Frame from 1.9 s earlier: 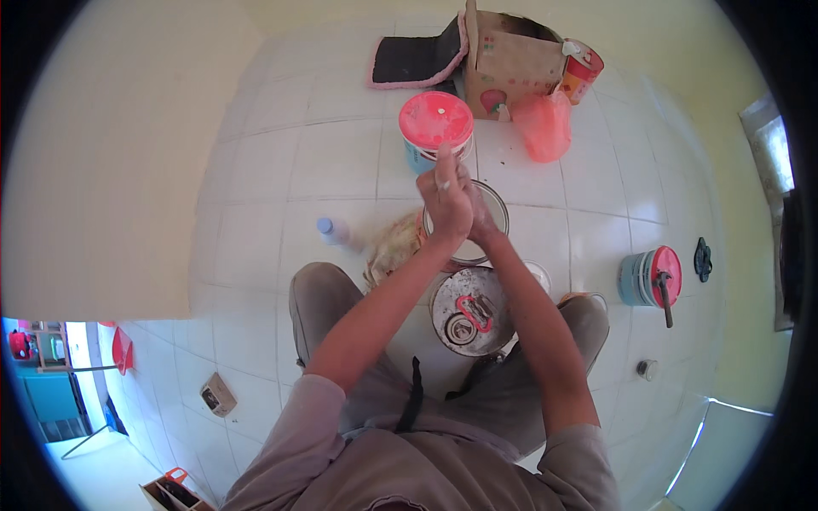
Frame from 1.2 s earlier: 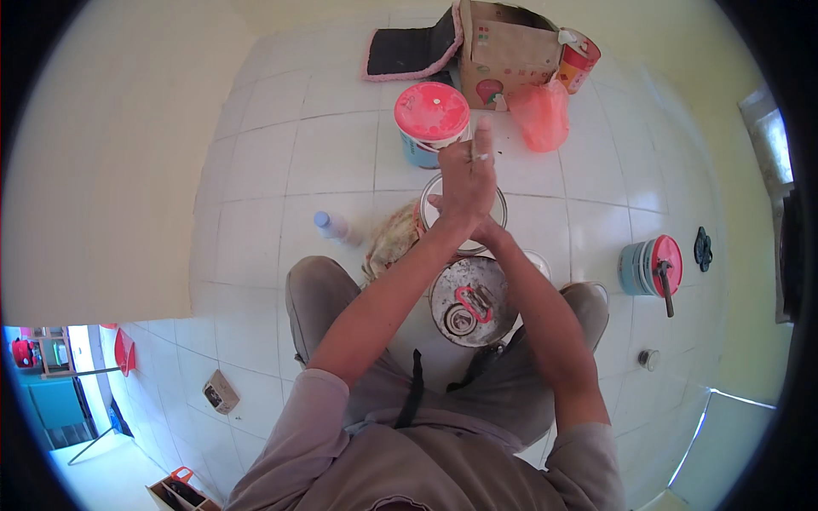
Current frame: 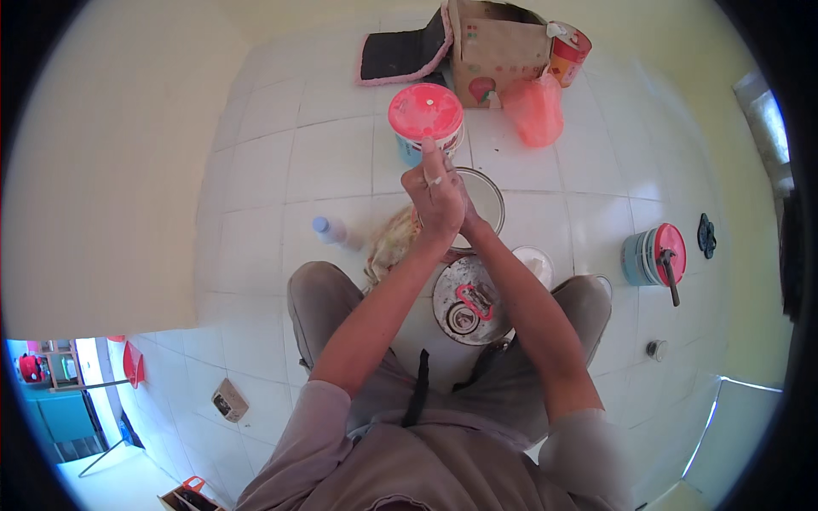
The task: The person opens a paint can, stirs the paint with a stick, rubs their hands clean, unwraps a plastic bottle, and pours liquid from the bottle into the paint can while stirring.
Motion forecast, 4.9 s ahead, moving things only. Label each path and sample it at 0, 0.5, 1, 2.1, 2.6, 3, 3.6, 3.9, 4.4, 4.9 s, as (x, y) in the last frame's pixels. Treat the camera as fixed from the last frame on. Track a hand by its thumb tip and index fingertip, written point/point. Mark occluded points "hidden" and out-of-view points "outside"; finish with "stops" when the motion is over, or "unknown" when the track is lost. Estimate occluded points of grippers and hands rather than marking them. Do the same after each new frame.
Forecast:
paint-coated wooden stirring stick: (432, 185) (435, 175) (450, 191) (441, 154) (446, 173) (455, 180) (452, 157) (442, 181) (450, 169) (455, 152)
left hand: (425, 138)/(438, 184) (431, 131)/(442, 174) (452, 147)/(455, 191) (439, 112)/(447, 160) (447, 124)/(458, 172) (460, 132)/(468, 177) (459, 114)/(461, 160) (446, 135)/(454, 177) (439, 128)/(450, 172) (471, 117)/(465, 164)
right hand: (418, 191)/(417, 169) (415, 192)/(414, 175) (421, 197)/(425, 172) (429, 204)/(427, 165) (425, 184)/(429, 153) (429, 190)/(430, 160) (424, 199)/(424, 177) (424, 187)/(426, 167) (421, 193)/(421, 178) (420, 198)/(421, 175)

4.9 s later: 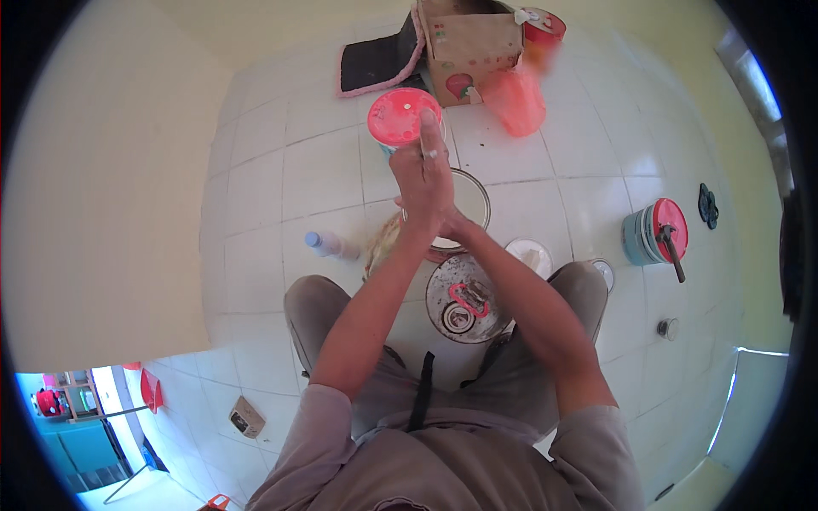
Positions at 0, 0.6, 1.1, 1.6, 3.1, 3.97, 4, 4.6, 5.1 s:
paint-coated wooden stirring stick: (424, 153) (430, 163) (429, 181) (415, 168) (418, 152) (400, 157) (405, 155) (534, 145) (427, 149)
left hand: (426, 117)/(430, 164) (429, 122)/(437, 168) (438, 136)/(446, 179) (415, 130)/(425, 171) (408, 112)/(417, 158) (385, 125)/(403, 165) (381, 125)/(402, 163) (553, 109)/(528, 150) (434, 110)/(433, 157)
right hand: (400, 203)/(399, 180) (416, 190)/(413, 168) (412, 193)/(412, 170) (411, 203)/(407, 177) (414, 191)/(409, 175) (399, 208)/(394, 177) (403, 211)/(397, 182) (476, 166)/(474, 157) (408, 190)/(406, 174)

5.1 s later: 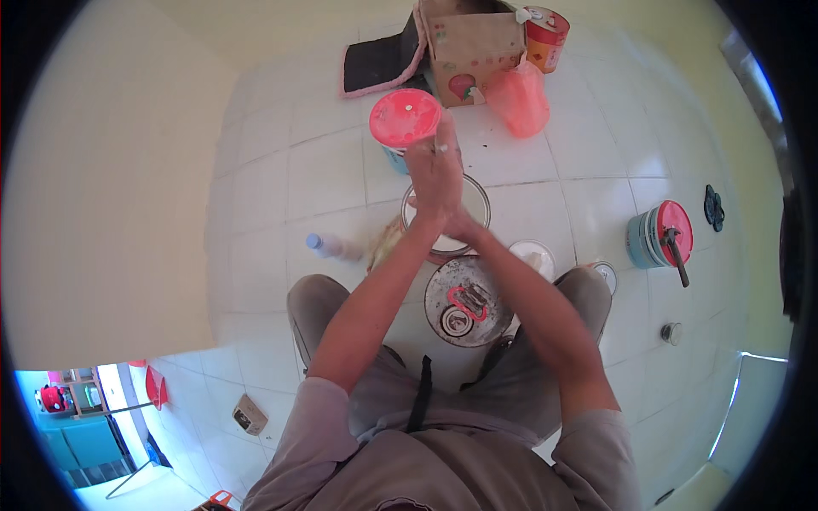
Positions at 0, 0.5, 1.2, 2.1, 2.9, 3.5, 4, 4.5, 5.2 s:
paint-coated wooden stirring stick: (436, 151) (434, 144) (500, 156) (401, 166) (397, 171) (525, 145) (572, 172) (567, 189) (572, 196)
left hand: (442, 112)/(441, 160) (427, 106)/(433, 145) (288, 160)/(323, 148) (442, 190)/(411, 143) (419, 168)/(406, 141) (563, 166)/(530, 136) (618, 173)/(597, 101) (370, 147)/(369, 136) (368, 145)/(371, 139)
right hand: (418, 191)/(416, 175) (417, 197)/(409, 181) (460, 117)/(456, 139) (383, 196)/(377, 196) (540, 208)/(540, 183) (489, 247)/(470, 223) (546, 192)/(537, 178) (562, 183)/(566, 182) (568, 191)/(577, 187)

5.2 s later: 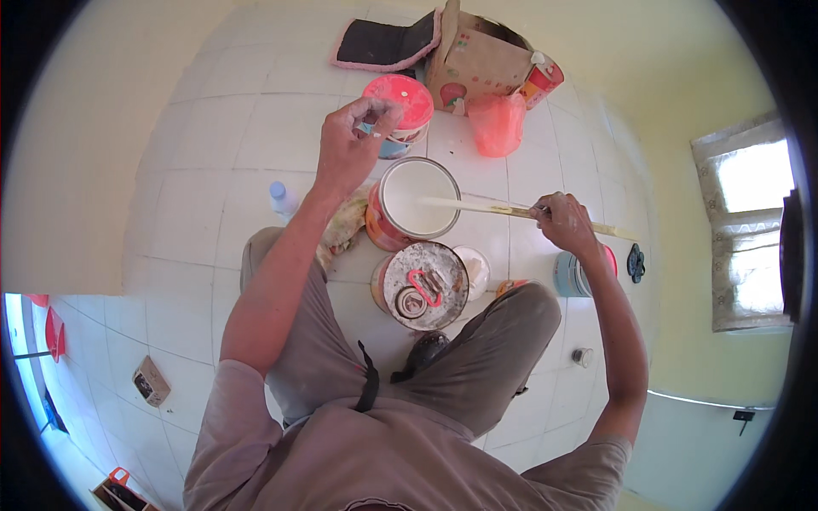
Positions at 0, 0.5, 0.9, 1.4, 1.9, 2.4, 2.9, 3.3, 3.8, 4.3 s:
paint-coated wooden stirring stick: (534, 213) (563, 210) (578, 197) (540, 202) (515, 211) (528, 219) (559, 218) (569, 209) (522, 212) (506, 212)
right hand: (533, 208)/(540, 208) (572, 201)/(578, 203) (589, 191)/(594, 189) (548, 203)/(552, 198) (516, 212)/(516, 204) (533, 223)/(530, 214) (564, 224)/(559, 213) (579, 212)/(576, 201) (522, 213)/(517, 202) (509, 214)/(504, 205)

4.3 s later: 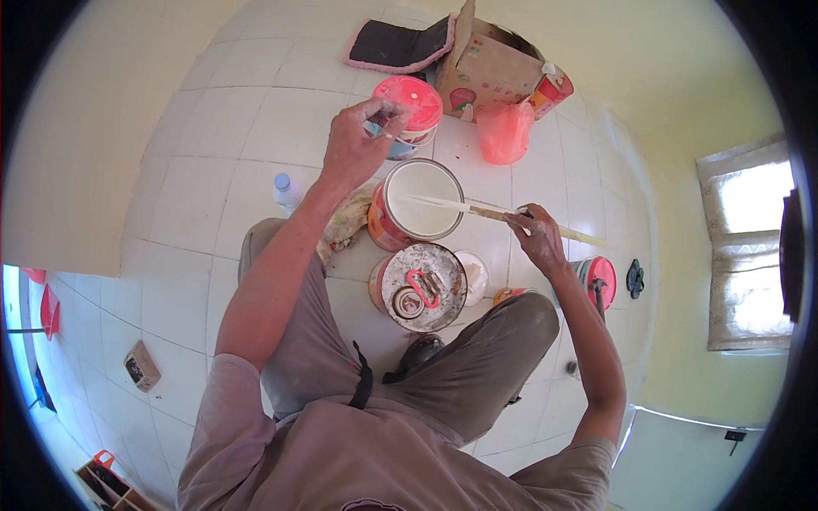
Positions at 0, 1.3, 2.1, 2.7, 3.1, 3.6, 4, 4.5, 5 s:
paint-coated wooden stirring stick: (509, 218) (563, 222) (502, 212) (540, 224) (569, 227) (557, 219) (506, 218) (499, 219) (544, 229)
right hand: (511, 221)/(507, 211) (575, 228)/(570, 204) (507, 220)/(503, 205) (553, 234)/(548, 220) (580, 234)/(573, 218) (564, 226)/(563, 212) (510, 222)/(503, 209) (502, 224)/(493, 213) (557, 234)/(548, 223)

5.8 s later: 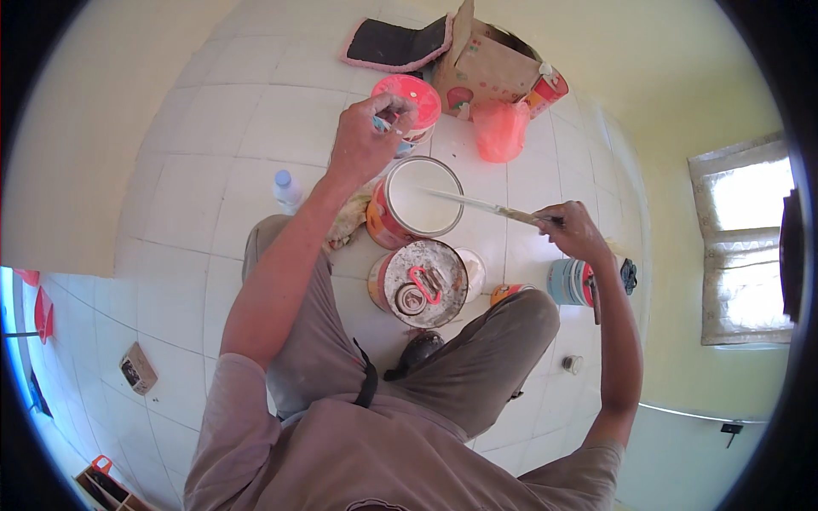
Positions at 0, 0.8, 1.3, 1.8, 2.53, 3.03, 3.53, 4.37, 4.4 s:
paint-coated wooden stirring stick: (528, 218) (525, 224) (565, 223) (523, 223) (531, 222) (573, 219) (555, 226) (544, 237) (543, 238)
left hand: (412, 111)/(408, 107) (413, 115)/(407, 109) (417, 113)/(411, 107) (414, 112)/(410, 106) (412, 114)/(408, 108) (419, 115)/(415, 108) (404, 94)/(400, 91) (366, 75)/(353, 64) (365, 75)/(352, 63)
right hand: (539, 221)/(536, 217) (536, 224)/(536, 227) (579, 226)/(579, 228) (529, 224)/(532, 232) (533, 221)/(539, 225) (580, 218)/(589, 226) (565, 229)/(566, 236) (560, 252)/(552, 259) (557, 253)/(548, 260)

